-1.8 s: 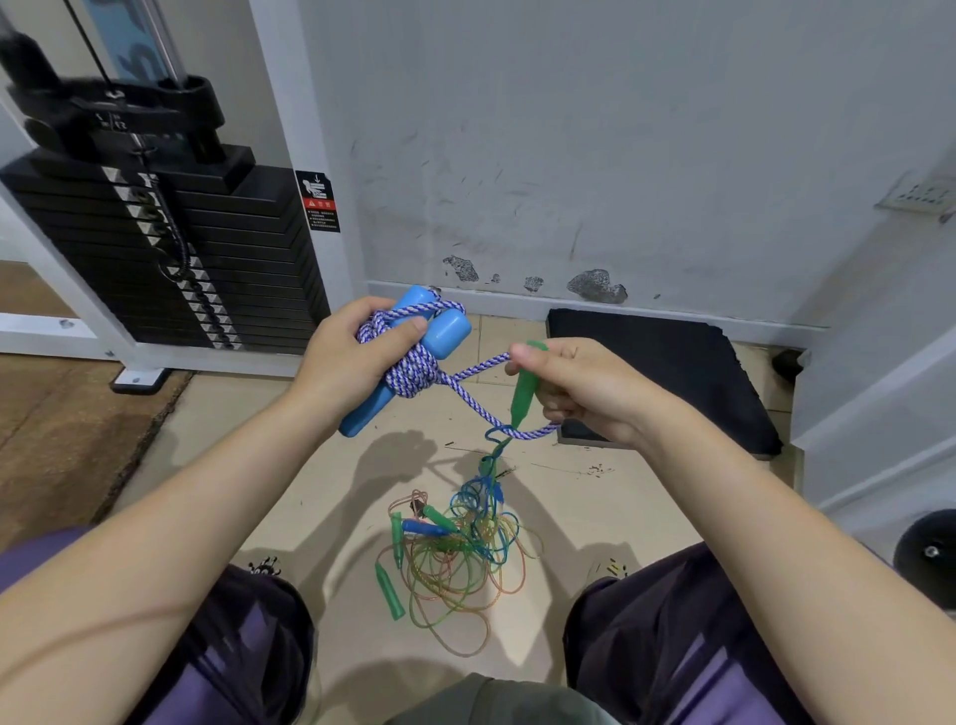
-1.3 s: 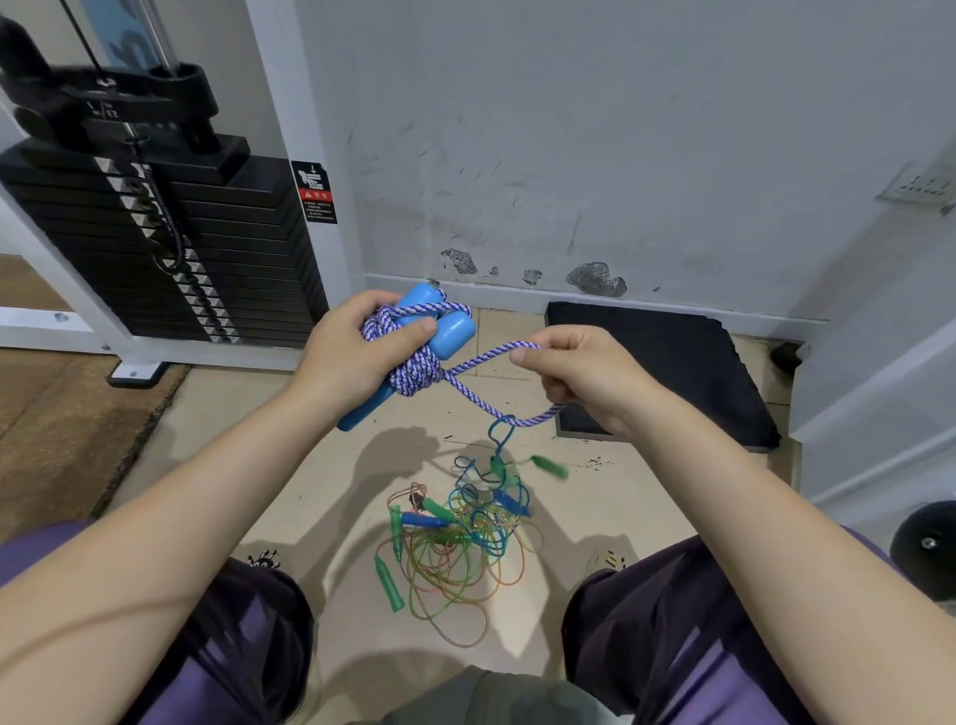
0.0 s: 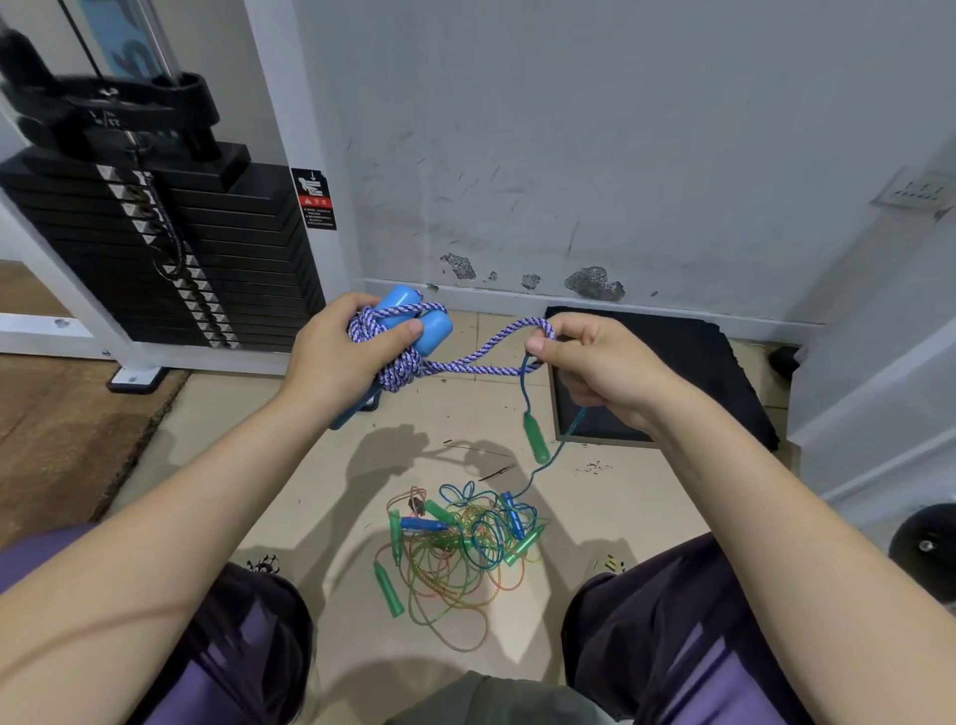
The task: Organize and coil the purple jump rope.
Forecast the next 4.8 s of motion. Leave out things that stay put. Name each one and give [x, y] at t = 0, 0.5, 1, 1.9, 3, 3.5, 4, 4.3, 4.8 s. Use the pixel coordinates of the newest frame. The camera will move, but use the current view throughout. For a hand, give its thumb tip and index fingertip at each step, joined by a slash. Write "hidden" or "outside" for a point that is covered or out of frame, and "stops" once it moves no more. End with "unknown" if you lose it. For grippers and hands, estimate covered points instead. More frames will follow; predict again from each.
purple braided jump rope with light blue handles: [393, 344] [402, 354] [377, 340] [394, 345] [390, 342] [443, 377] [447, 374] [441, 363] [455, 398]
blue jump rope with green handles: [523, 471] [509, 473] [513, 469] [508, 469] [513, 471] [498, 510] stops
left hand: [415, 321]/[394, 313] [438, 354]/[412, 333] [412, 342]/[379, 316] [431, 353]/[407, 319] [426, 343]/[403, 314] [470, 384]/[470, 336] [477, 382]/[470, 338] [475, 365]/[448, 332] [491, 414]/[473, 379]
right hand: [528, 341]/[537, 350] [513, 351]/[526, 359] [553, 336]/[548, 352] [528, 368]/[528, 374] [534, 352]/[537, 354] [474, 428]/[465, 360] [466, 416]/[451, 398] [476, 390]/[489, 402] [497, 339]/[519, 373]

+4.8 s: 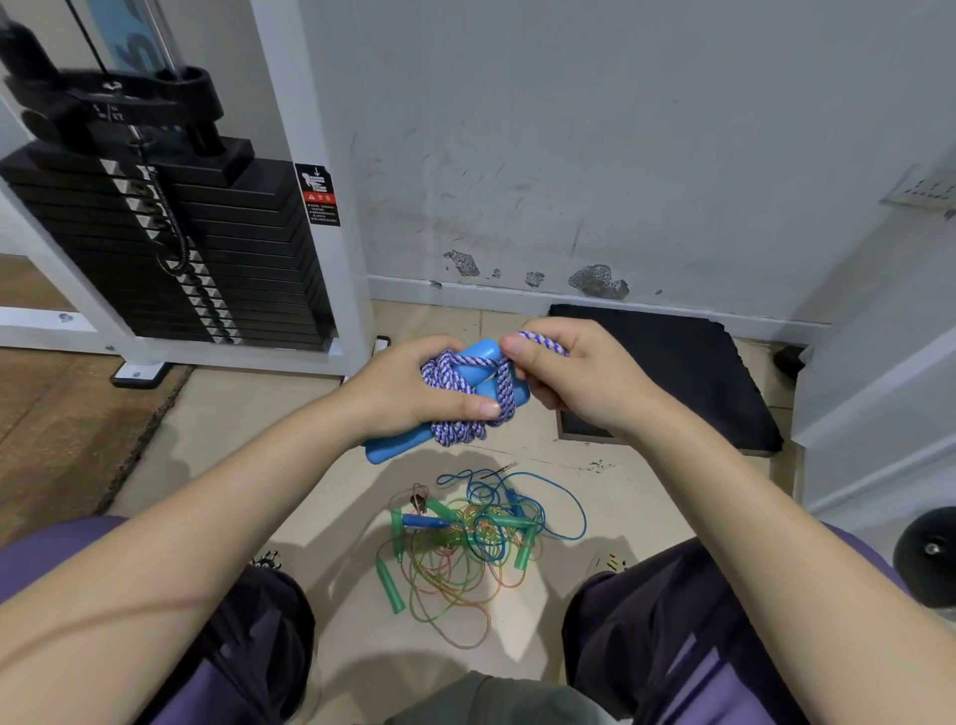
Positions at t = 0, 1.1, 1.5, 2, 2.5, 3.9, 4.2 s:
purple braided jump rope with light blue handles: [459, 396] [445, 381] [452, 382] [457, 386] [459, 383] [462, 391] [448, 365]
left hand: [495, 412]/[477, 377] [479, 361]/[450, 356] [470, 337]/[454, 356] [461, 339]/[470, 342] [469, 344]/[474, 332] [477, 350]/[479, 340] [439, 315]/[443, 352]
right hand: [501, 337]/[523, 372] [499, 335]/[517, 343] [488, 351]/[517, 355] [482, 356]/[510, 355] [482, 364]/[503, 354] [537, 304]/[536, 308] [487, 378]/[508, 358]

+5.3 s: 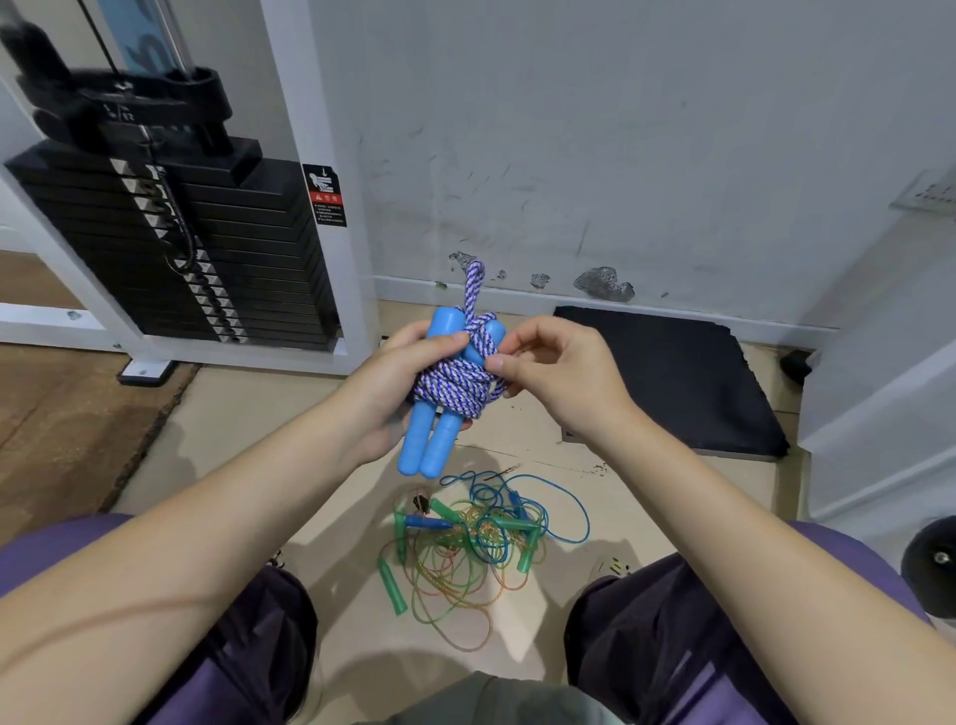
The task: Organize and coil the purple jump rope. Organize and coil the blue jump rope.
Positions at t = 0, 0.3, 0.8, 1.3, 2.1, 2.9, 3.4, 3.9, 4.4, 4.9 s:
purple braided jump rope with light blue handles: [456, 381] [454, 390] [476, 423] [477, 463] [441, 477] [478, 387] [435, 413] [445, 429] stops
blue jump rope with green handles: [506, 511] [506, 511] [506, 511] [506, 511] [506, 511] [506, 511] [506, 511] [498, 505] [489, 494] [485, 396]
tangle of green and orange jump ropes: [445, 562] [445, 562] [445, 562] [445, 562] [445, 562] [445, 562] [445, 562] [445, 562] [445, 562] [472, 551]
left hand: [467, 339]/[469, 335] [477, 350]/[471, 348] [516, 374]/[506, 390] [515, 437]/[492, 410] [495, 439]/[513, 425] [476, 382]/[481, 388] [427, 417]/[413, 418] [457, 474]/[452, 469] [444, 448]/[445, 454] [404, 259]/[408, 273]
right hand: [488, 364]/[501, 355] [479, 380]/[480, 370] [501, 338]/[512, 359] [500, 337]/[514, 352] [517, 329]/[566, 351] [523, 292]/[538, 302] [483, 387]/[483, 394] [488, 483]/[500, 473] [502, 473]/[504, 469] [520, 389]/[522, 397]

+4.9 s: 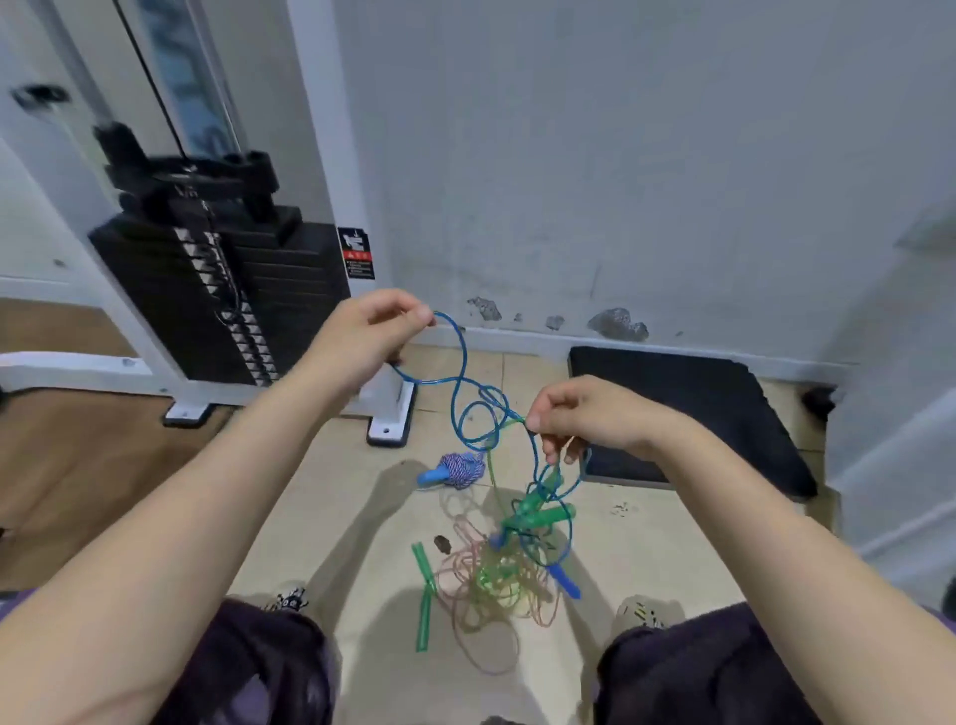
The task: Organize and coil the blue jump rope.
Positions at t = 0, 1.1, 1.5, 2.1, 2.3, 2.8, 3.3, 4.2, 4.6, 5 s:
blue jump rope with green handles: [500, 433] [487, 446] [467, 482] [476, 440] [494, 464] [486, 449] [466, 504] [493, 459] [494, 439] [492, 451]
tangle of green and orange jump ropes: [490, 583] [493, 598] [491, 600] stops
left hand: [427, 312]/[431, 324] [463, 471]/[454, 486] [510, 443]/[509, 461] [463, 469]/[449, 487] [491, 444]/[468, 470] [473, 444]/[459, 467] [502, 428]/[487, 465] [486, 450]/[489, 470] [499, 415]/[498, 451] [490, 418]/[496, 451]
right hand: [534, 426]/[535, 434] [606, 330]/[590, 346] [516, 406]/[510, 384] [564, 357]/[569, 379] [549, 370]/[534, 408] [541, 377]/[556, 423] [498, 429]/[482, 418] [508, 414]/[537, 453] [513, 401]/[516, 412] [505, 422]/[502, 402]

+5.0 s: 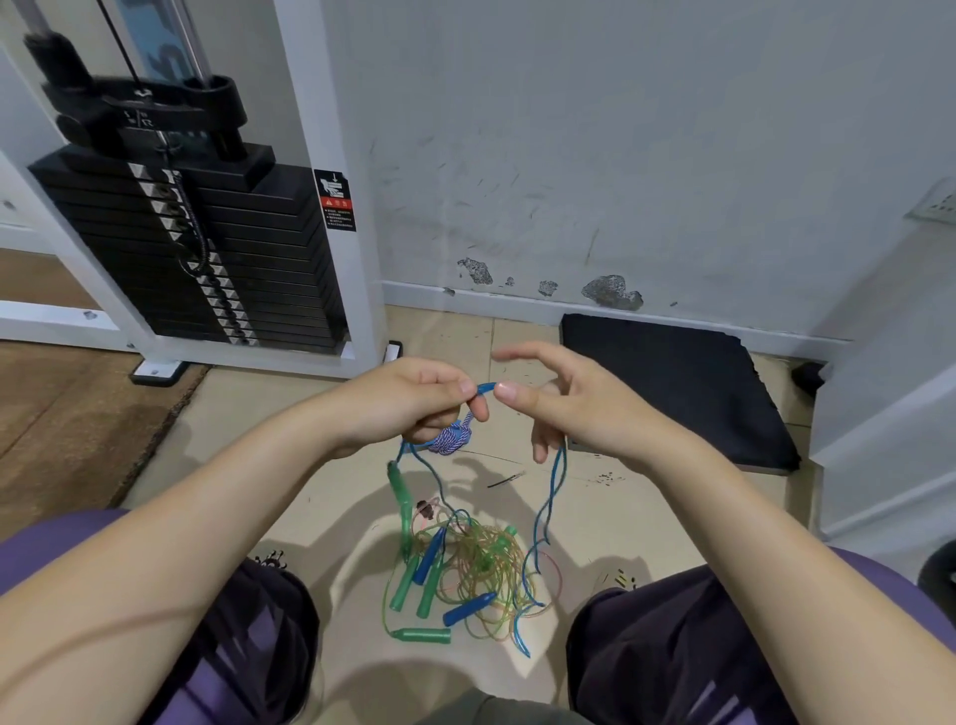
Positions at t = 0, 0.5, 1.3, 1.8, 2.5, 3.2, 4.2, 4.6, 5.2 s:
blue jump rope with green handles: [478, 419] [483, 414] [473, 440] [471, 451] [479, 466] [465, 477] [448, 441] [432, 450] [439, 444]
left hand: [477, 383]/[482, 419] [448, 418]/[450, 433] [474, 370]/[481, 366] [477, 370]/[490, 380] [494, 427]/[489, 430] [493, 412]/[502, 414] [490, 429]/[481, 442] [475, 432]/[475, 452] [490, 431]/[497, 443]
right hand: [493, 388]/[491, 366] [553, 332]/[557, 362] [489, 406]/[482, 419] [498, 413]/[501, 405] [510, 359]/[507, 350] [495, 386]/[494, 403] [502, 393]/[510, 413] [517, 389]/[530, 386] [503, 402]/[513, 405]

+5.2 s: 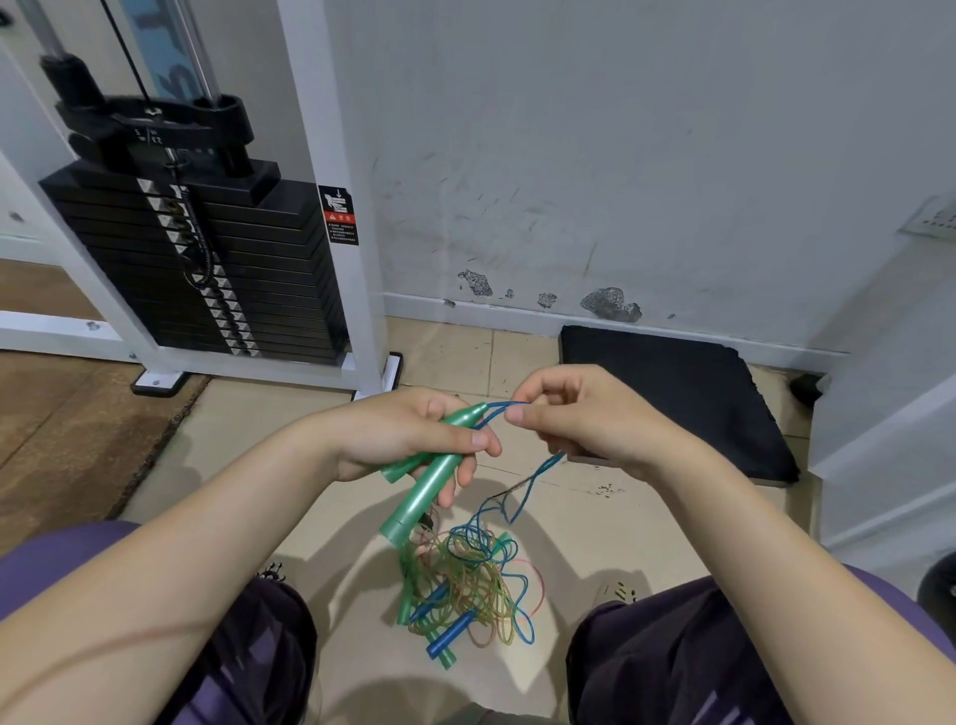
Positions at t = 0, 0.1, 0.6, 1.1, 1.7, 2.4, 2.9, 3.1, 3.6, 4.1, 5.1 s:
blue jump rope with green handles: [441, 456] [444, 462] [464, 424] [485, 429] [455, 380] [491, 436] [497, 419] [500, 419] [502, 428] [502, 422] [468, 371]
left hand: [491, 444]/[498, 455] [492, 450]/[504, 460] [489, 449]/[494, 449] [491, 452]/[484, 466] [466, 401]/[447, 406] [496, 425]/[490, 452] [490, 398]/[489, 425] [479, 408]/[488, 428] [496, 416]/[495, 448] [493, 418]/[503, 436] [456, 367]/[440, 377]
right hand: [504, 415]/[514, 418] [498, 425]/[509, 427] [515, 390]/[528, 393] [506, 401]/[501, 401] [515, 417]/[519, 416] [493, 401]/[500, 404] [485, 429]/[480, 399] [489, 429]/[481, 396] [495, 413]/[478, 404] [492, 424]/[490, 381] [470, 421]/[495, 445]

